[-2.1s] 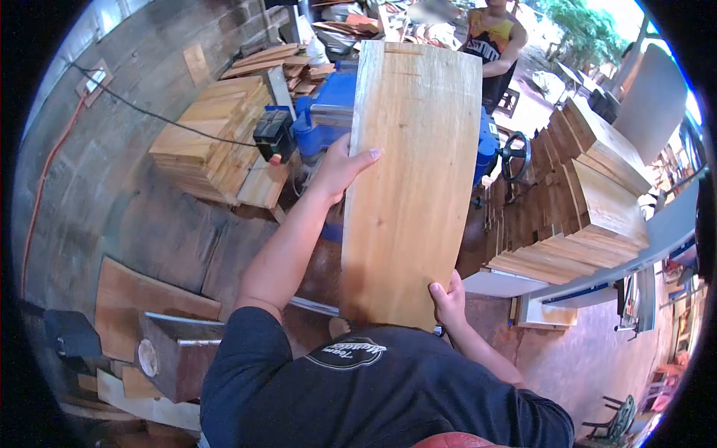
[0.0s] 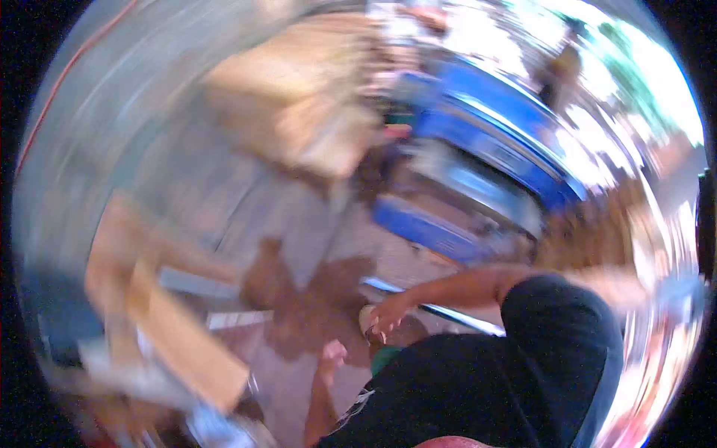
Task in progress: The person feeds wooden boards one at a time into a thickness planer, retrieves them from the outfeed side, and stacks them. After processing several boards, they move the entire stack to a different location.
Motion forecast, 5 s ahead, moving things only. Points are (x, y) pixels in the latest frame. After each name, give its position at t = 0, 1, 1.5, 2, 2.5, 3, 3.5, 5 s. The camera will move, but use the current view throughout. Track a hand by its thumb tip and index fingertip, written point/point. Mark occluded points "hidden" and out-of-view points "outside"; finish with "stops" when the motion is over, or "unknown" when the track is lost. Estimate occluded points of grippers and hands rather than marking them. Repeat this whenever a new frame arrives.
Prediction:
pale wooden board with rough edge: hidden (649, 272) (648, 308) (604, 306) (497, 258) (487, 229) (486, 213) (487, 196)
left hand: (340, 354)/(341, 351) (630, 230)/(624, 211) (629, 280)/(621, 281) (587, 308)/(584, 301) (470, 271)/(468, 267) (474, 284)/(479, 262) (482, 262)/(484, 243) (491, 222)/(494, 213)
right hand: (378, 332)/(376, 333) (641, 288)/(631, 285) (622, 338)/(619, 329) (552, 357)/(553, 346) (490, 325)/(489, 314) (492, 274)/(480, 280) (489, 250)/(480, 260) (634, 288)/(630, 290)

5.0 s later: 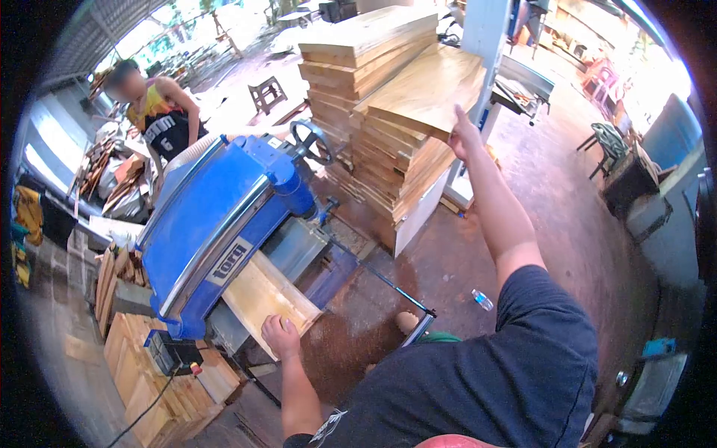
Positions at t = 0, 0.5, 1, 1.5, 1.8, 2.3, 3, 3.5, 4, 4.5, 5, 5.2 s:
pale wooden board with rough edge: (267, 300) (249, 294) (249, 294) (249, 294) (249, 294) (249, 294) (249, 294) hidden hidden hidden hidden hidden
wooden board with dark knot: (431, 87) (453, 157) (447, 226) (358, 287) (328, 322) (317, 325) (338, 317) (306, 331) (310, 328) (296, 324) (293, 309) (286, 308)
left hand: (288, 322)/(279, 316) (297, 279)/(297, 275) (416, 262)/(407, 254) (352, 340)/(347, 330) (329, 363)/(330, 357) (315, 361)/(323, 354) (342, 333)/(361, 314) (316, 388)/(325, 359) (321, 366)/(316, 361) (319, 375)/(320, 373) (309, 354)/(319, 363) (300, 350)/(314, 357)
right hand: (450, 113)/(452, 114) (484, 215)/(473, 207) (471, 287)/(464, 268) (407, 304)/(397, 289) (362, 322)/(359, 315) (339, 318)/(341, 312) (327, 346)/(308, 318) (307, 355)/(289, 339) (355, 345)/(362, 340) (328, 330)/(346, 325) (317, 311)/(333, 307) (313, 309)/(330, 305)

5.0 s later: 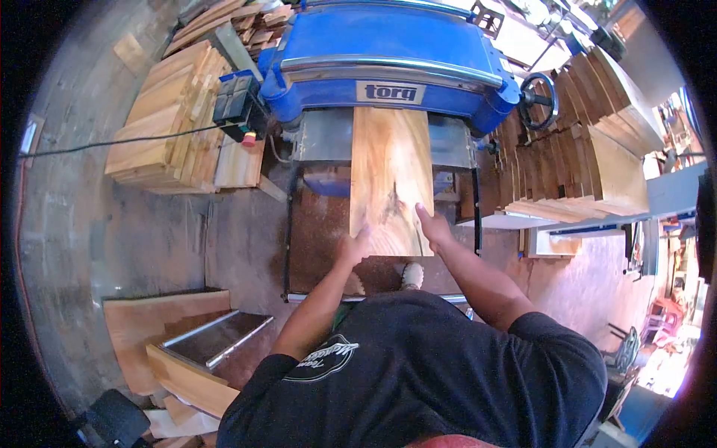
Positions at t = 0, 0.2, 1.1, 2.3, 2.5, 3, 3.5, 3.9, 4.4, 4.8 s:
wooden board with dark knot: (392, 181) (389, 175) (393, 164) (393, 130) (393, 130) (393, 130) (393, 130) (393, 130) (393, 130) hidden
light straight-grained wooden board: (618, 168) (618, 168) (613, 172) (545, 225) (518, 203) (398, 233) (398, 239) (397, 220) (394, 217) (396, 210)
left hand: (367, 227)/(360, 241) (370, 218)/(369, 234) (370, 227)/(353, 208) (556, 248)/(552, 230) (519, 237)/(515, 216) (374, 195)/(374, 194) (371, 242)/(371, 239) (369, 267)/(371, 263) (368, 275)/(362, 266) (370, 267)/(360, 259)
right hand: (419, 205)/(423, 214) (416, 200)/(422, 210) (610, 191)/(598, 200) (559, 283)/(551, 272) (539, 270)/(532, 257) (435, 267)/(427, 267) (425, 263)/(421, 266) (425, 240)/(427, 247) (428, 265)/(419, 270) (433, 250)/(426, 257)

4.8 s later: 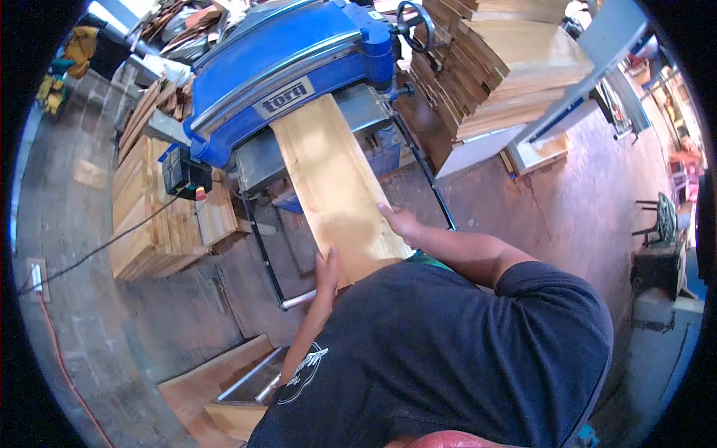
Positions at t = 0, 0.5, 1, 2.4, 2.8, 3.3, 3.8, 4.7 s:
golden wooden board: (235, 422) (235, 422) (235, 422) (235, 422) (256, 439) outside outside (261, 424)
light straight-grained wooden board: (336, 188) (335, 185) (337, 175) (327, 134) (326, 129) (316, 123) stops
left hand: (333, 247)/(326, 245) (324, 232)/(319, 235) (322, 218)/(320, 228) (276, 405)/(275, 411) (298, 425)/(300, 420) outside outside (339, 339)/(340, 338)
right hand: (379, 205)/(384, 216) (370, 194)/(383, 204) (362, 178)/(375, 190) (349, 209)/(323, 188) (326, 212)/(306, 195) (357, 279)/(348, 266) (353, 278)/(346, 265) (367, 280)/(363, 266)

